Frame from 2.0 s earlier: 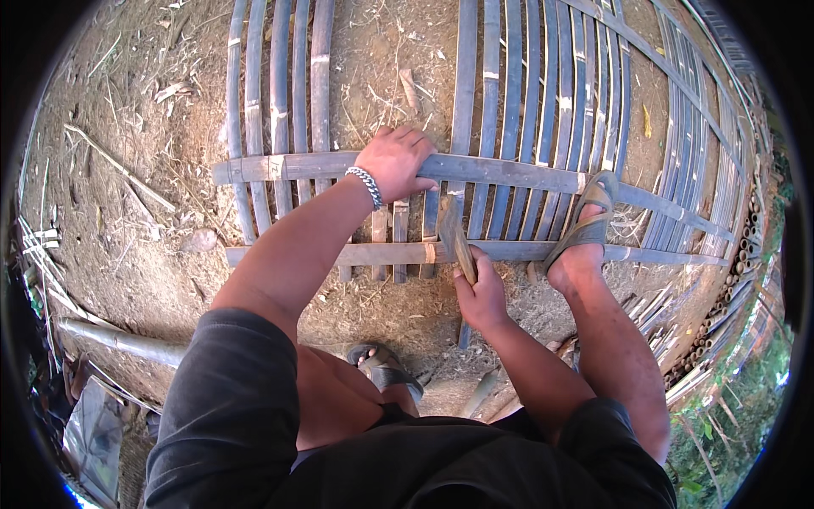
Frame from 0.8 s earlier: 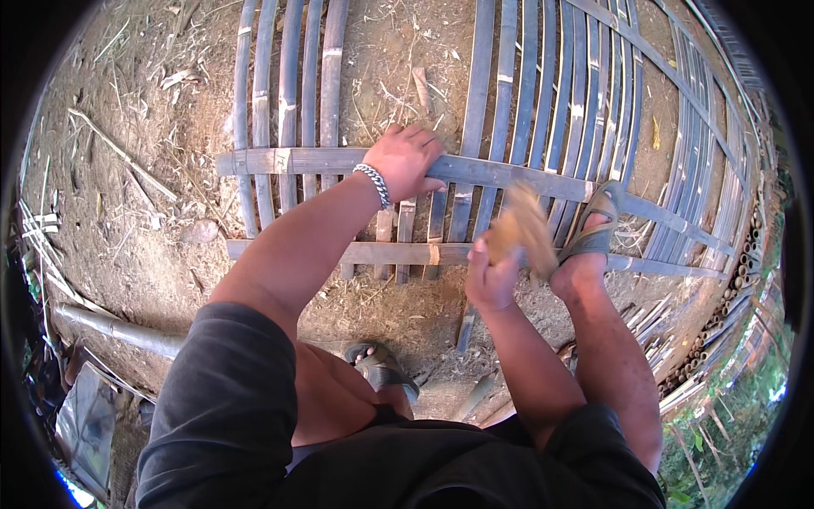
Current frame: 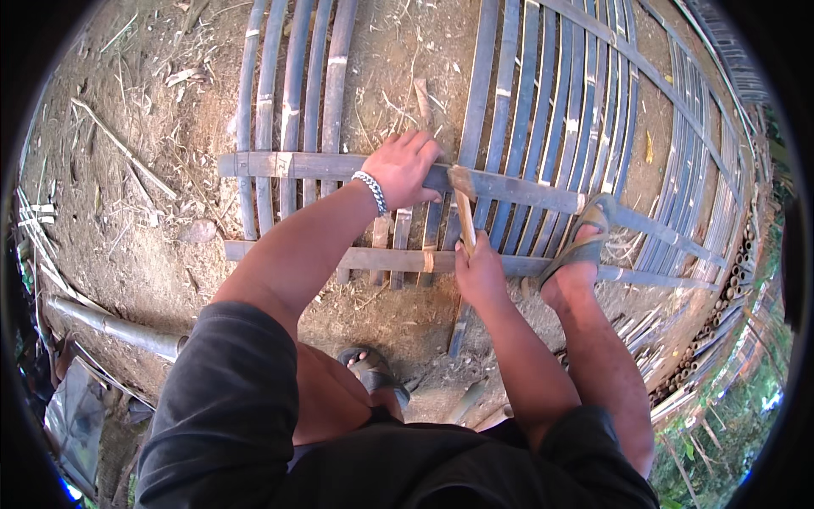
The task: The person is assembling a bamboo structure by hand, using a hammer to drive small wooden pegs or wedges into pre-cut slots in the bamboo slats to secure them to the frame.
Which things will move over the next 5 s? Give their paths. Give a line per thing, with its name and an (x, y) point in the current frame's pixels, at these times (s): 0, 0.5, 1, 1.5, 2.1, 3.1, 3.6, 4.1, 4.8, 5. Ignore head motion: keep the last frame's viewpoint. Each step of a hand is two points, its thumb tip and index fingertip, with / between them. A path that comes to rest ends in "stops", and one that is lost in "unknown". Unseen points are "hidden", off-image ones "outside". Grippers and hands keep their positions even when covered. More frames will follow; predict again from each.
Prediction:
wooden-handled hammer: (464, 204) (504, 219) (465, 200) (488, 215) (561, 228) (585, 295) (590, 300) (591, 304) (593, 311) (593, 311)
left hand: (436, 193)/(436, 151) (435, 195)/(435, 145) (411, 159)/(432, 137) (409, 156)/(427, 136) (423, 146)/(431, 137) (452, 164)/(428, 158) (356, 212)/(333, 197) (318, 200)/(288, 199) (334, 207)/(306, 200) (339, 208)/(310, 201)
right hand: (461, 244)/(470, 236) (472, 242)/(478, 229) (461, 247)/(465, 240) (463, 242)/(464, 233) (544, 279)/(548, 272) (589, 318)/(599, 305) (586, 323)/(599, 304) (489, 268)/(487, 243) (456, 240)/(451, 220) (455, 242)/(452, 221)

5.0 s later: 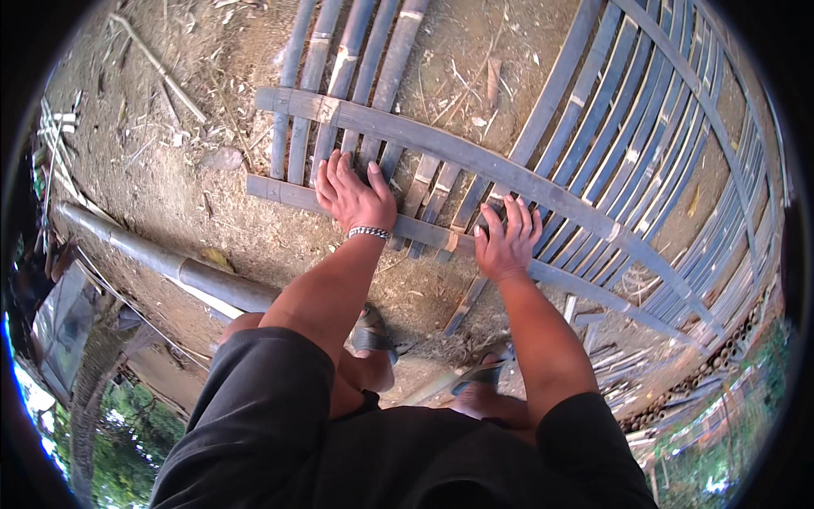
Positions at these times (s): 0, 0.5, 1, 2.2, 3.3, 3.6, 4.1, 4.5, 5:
bamboo slat panel: (630, 127) (630, 127) (650, 141) (653, 131) (680, 96) (667, 96) (658, 91) stops
left hand: (372, 166)/(344, 152) (347, 160)/(317, 154) (327, 159)/(310, 177) (321, 165)/(305, 167) (318, 69)/(304, 73) (365, 69)/(308, 56) (395, 80)/(354, 50) (394, 83)/(365, 55) (362, 136)/(329, 123)
right hand: (480, 228)/(483, 207) (465, 229)/(480, 201) (517, 264)/(527, 242) (559, 205)/(578, 178) (610, 139)/(626, 122) (600, 149)/(615, 130) (604, 145)/(627, 125) (603, 147)/(623, 124) (556, 101)/(581, 68)

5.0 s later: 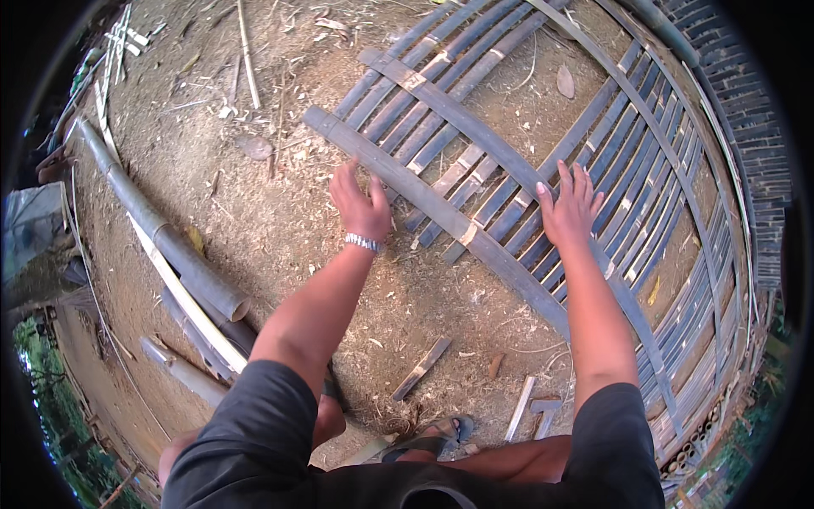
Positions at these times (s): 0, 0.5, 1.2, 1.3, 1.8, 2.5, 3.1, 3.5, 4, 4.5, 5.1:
left hand: (375, 178)/(353, 157) (393, 213)/(380, 200) (399, 215)/(381, 201) (401, 215)/(380, 200) (402, 219)/(381, 202) (418, 240)/(407, 225) (407, 233)/(401, 229) (384, 143)/(361, 130) (396, 148)/(378, 134) stops

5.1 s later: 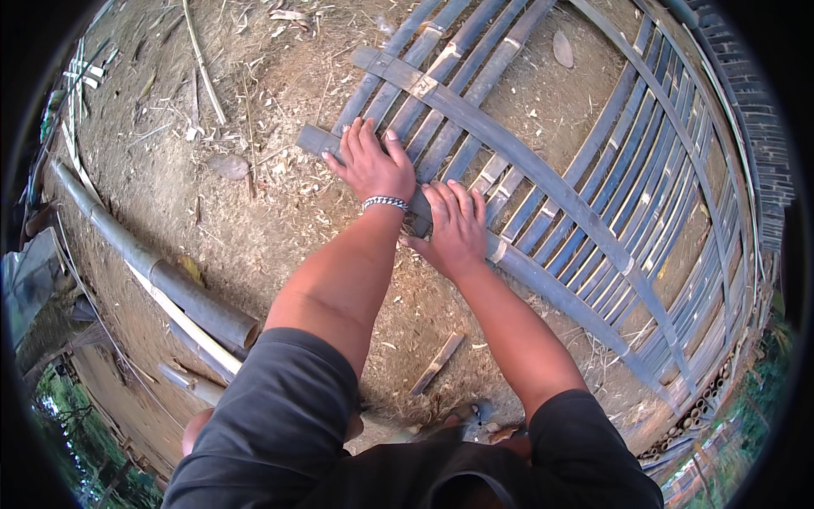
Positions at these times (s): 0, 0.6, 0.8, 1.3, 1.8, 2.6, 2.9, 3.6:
left hand: (390, 134)/(368, 121) (374, 115)/(352, 105) (369, 108)/(348, 101) (393, 146)/(369, 126) (423, 338)/(425, 337) (443, 350)/(455, 333) (456, 346)/(457, 342) (455, 349)/(464, 340)
right hand: (408, 240)/(427, 186) (579, 309)/(588, 300) (564, 388)/(566, 387) (544, 415)/(558, 404) (542, 416)/(556, 405) stops

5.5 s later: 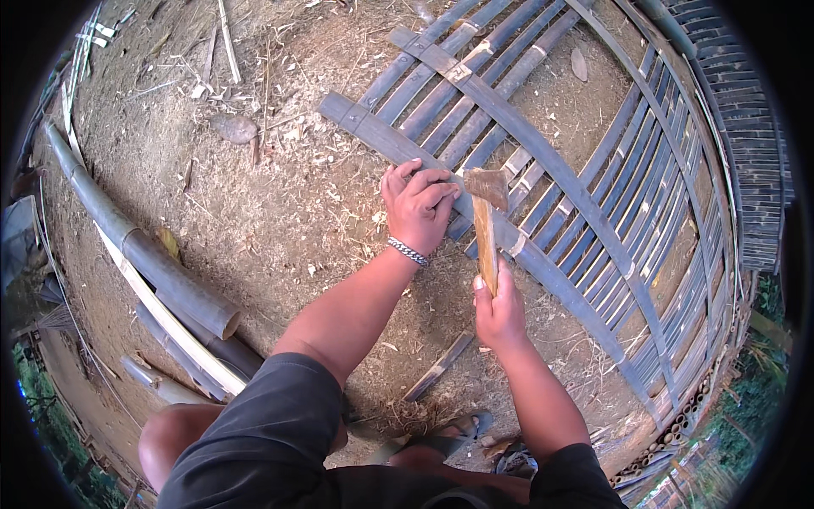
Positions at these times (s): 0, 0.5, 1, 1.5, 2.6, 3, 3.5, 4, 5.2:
wooden-handled hammer: (485, 223) (480, 224) (498, 216) (523, 224) (531, 185) (495, 208) (510, 194) (539, 235) (482, 204)
left hand: (452, 194)/(450, 190) (453, 194)/(451, 191) (452, 193)/(452, 192) (451, 192)/(450, 191) (451, 209)/(431, 190) (452, 211)/(438, 185) (452, 207)/(436, 184) (452, 209)/(436, 184) (444, 222)/(434, 187)
right hand: (477, 283)/(492, 257) (478, 288)/(494, 256) (489, 280)/(508, 245) (493, 284)/(512, 245) (501, 241)/(525, 226) (499, 263)/(510, 235) (512, 257)/(521, 229) (507, 273)/(510, 242) (490, 261)/(493, 247)

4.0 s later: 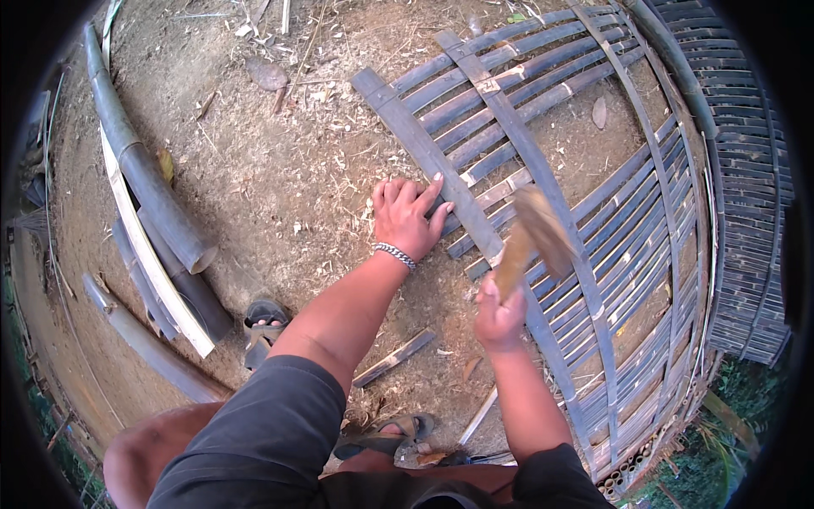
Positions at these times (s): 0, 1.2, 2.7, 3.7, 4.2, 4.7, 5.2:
wooden-handled hammer: (524, 248) (477, 210) (503, 423) (487, 424) stops
small nail: hidden hidden hidden hidden (452, 476) (443, 420) (418, 395)
left hand: (447, 207)/(438, 180) (436, 218)/(435, 183) (394, 407)/(401, 401) (427, 405)/(432, 398) (426, 390)/(430, 382) (439, 428)/(438, 422) (421, 396)/(416, 392)
right hand: (485, 279)/(494, 251) (469, 266)/(474, 256) (466, 432)/(477, 430) (443, 472)/(440, 471) (453, 479)/(453, 475) (443, 424)/(443, 419) (425, 474)/(459, 478)

